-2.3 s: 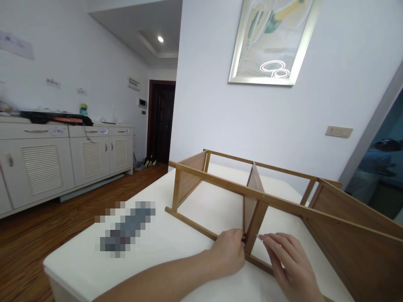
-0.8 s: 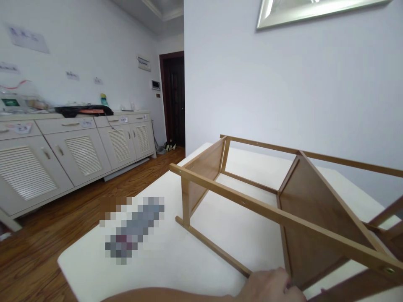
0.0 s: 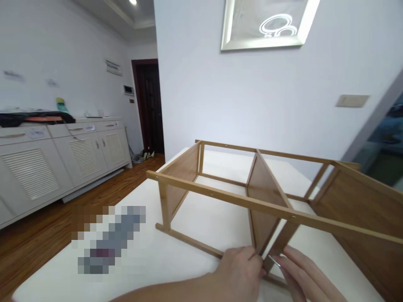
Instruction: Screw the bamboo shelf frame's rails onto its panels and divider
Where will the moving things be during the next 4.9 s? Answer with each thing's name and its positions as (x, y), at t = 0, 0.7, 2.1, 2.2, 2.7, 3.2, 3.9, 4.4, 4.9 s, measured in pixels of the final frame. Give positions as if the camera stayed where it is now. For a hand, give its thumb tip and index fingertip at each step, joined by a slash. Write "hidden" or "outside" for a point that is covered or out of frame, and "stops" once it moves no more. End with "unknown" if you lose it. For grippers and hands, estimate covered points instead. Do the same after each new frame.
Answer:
bamboo shelf frame: (271, 206) (308, 230) (286, 217) (285, 215) stops
small metal hex key: (275, 261) (332, 255) (304, 229) (304, 229) (314, 236) (315, 240) (306, 234) (308, 236) (302, 233)
left hand: (259, 269)/(258, 270) (276, 250)/(287, 253) (292, 226)/(291, 221) (293, 227)/(291, 222) (296, 230)/(293, 221) (296, 230)/(291, 220) (291, 228)/(291, 217) (290, 228)/(293, 219) (279, 224)/(296, 219)
right hand: (286, 271)/(275, 257) (361, 280)/(348, 259) (330, 245)/(313, 235) (330, 245)/(312, 236) (340, 247)/(325, 237) (334, 248)/(335, 243) (314, 250)/(314, 245) (317, 255)/(312, 246) (300, 240)/(288, 237)

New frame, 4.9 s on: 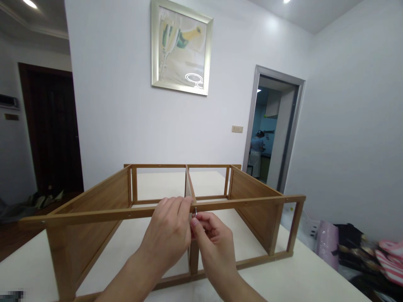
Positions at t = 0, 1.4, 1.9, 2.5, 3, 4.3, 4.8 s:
bamboo shelf frame: (191, 205) (192, 205) (191, 206) (192, 205) (195, 204) (197, 200) (198, 198)
small metal hex key: (195, 213) (196, 212) (195, 213) (191, 215) (208, 237) (206, 250) (204, 254)
left hand: (184, 213)/(194, 205) (181, 216)/(184, 210) (174, 216)/(183, 208) (175, 206)/(179, 203) (192, 239)/(197, 242) (186, 255)/(184, 258) (190, 254)/(188, 247)
right hand: (192, 217)/(190, 220) (199, 207)/(200, 220) (197, 207)/(190, 218) (189, 209)/(186, 219) (211, 237)/(209, 247) (212, 254)/(205, 256) (211, 261)/(205, 263)

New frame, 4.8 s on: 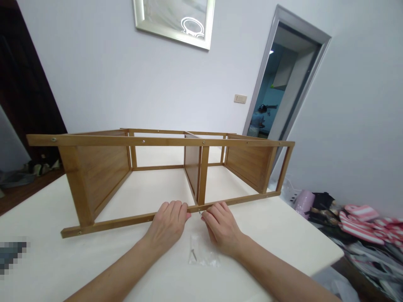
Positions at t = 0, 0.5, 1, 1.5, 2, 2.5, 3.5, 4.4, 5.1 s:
bamboo shelf frame: (196, 164) (195, 165) (193, 167) (193, 167) (191, 167) (192, 168) (184, 168) (191, 165) (185, 170)
small metal hex key: (201, 213) (200, 212) (201, 214) (199, 214) (198, 214) (203, 209) (199, 209) (208, 200) (140, 212)
left hand: (188, 212)/(186, 207) (188, 211)/(185, 210) (188, 212)/(184, 212) (188, 212)/(184, 213) (188, 211)/(184, 213) (191, 213)/(186, 215) (122, 223)/(113, 241) (110, 237)/(123, 228) (117, 242)/(126, 233)
right hand: (208, 218)/(202, 220) (211, 215)/(201, 215) (204, 213)/(206, 215) (203, 216)/(206, 220) (203, 215)/(201, 218) (207, 207)/(205, 206) (202, 208)/(203, 212) (211, 198)/(211, 202) (152, 207)/(137, 208)

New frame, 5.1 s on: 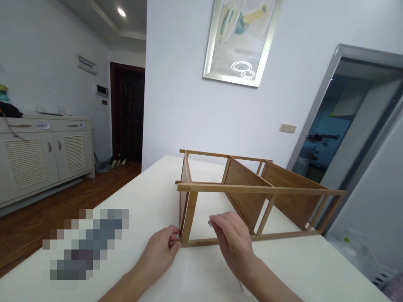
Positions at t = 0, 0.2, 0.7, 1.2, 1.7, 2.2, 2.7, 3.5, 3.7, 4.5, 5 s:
bamboo shelf frame: (249, 200) (249, 198) (243, 197) (238, 196) (239, 197) (240, 197) (240, 197) (239, 197) (239, 197) (240, 196) (242, 199)
small metal hex key: (210, 223) (202, 210) (193, 194) (192, 193) (192, 193) (192, 193) (199, 187) (196, 188) (195, 188) (193, 189) (195, 194)
left hand: (175, 242)/(181, 237) (181, 233)/(179, 227) (190, 192)/(195, 185) (189, 194)/(192, 184) (192, 197)/(191, 185) (191, 196)/(192, 185) (192, 196)/(193, 186) (194, 192)/(194, 185) (193, 193)/(193, 186) (192, 194)/(193, 185) (177, 211)/(177, 204)
right hand: (217, 222)/(210, 219) (208, 210)/(203, 205) (200, 198)/(195, 197) (201, 199)/(193, 194) (202, 200)/(191, 196) (198, 197)/(192, 197) (196, 194)/(193, 199) (199, 185)/(194, 190) (199, 185)/(195, 193) (203, 194)/(192, 189) (209, 194)/(196, 197)

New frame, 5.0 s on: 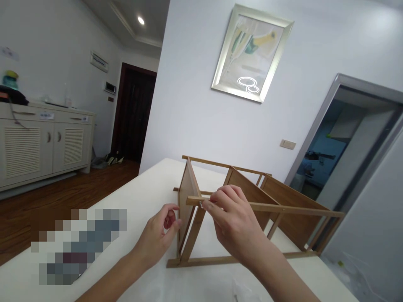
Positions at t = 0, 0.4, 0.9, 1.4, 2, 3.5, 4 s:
bamboo shelf frame: (249, 213) (247, 208) (245, 204) (246, 207) (244, 206) stops
small metal hex key: (201, 203) (192, 235) (182, 257) (185, 254) (182, 254) (186, 251) (185, 250)
right hand: (216, 204)/(202, 206) (209, 236)/(193, 241) (191, 262)/(184, 260) (194, 257)/(184, 254) (195, 255)/(184, 255) (194, 254)/(188, 252) (192, 255)/(187, 252)

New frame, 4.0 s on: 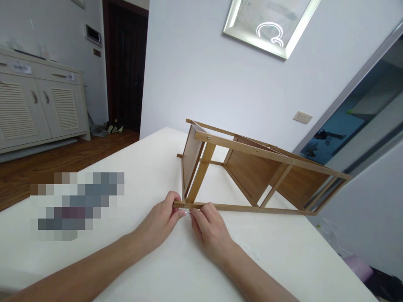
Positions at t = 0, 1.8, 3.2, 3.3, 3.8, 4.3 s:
bamboo shelf frame: (258, 171) (245, 176) (332, 166) (322, 162) (283, 154) (269, 151)
small metal hex key: (188, 212) (292, 276) (292, 276) (292, 276) (292, 276) hidden
right hand: (195, 216)/(189, 213) (286, 224)/(277, 210) (396, 220)/(370, 218) (381, 196)/(361, 200) (338, 149)/(325, 156) (321, 139)/(311, 142)

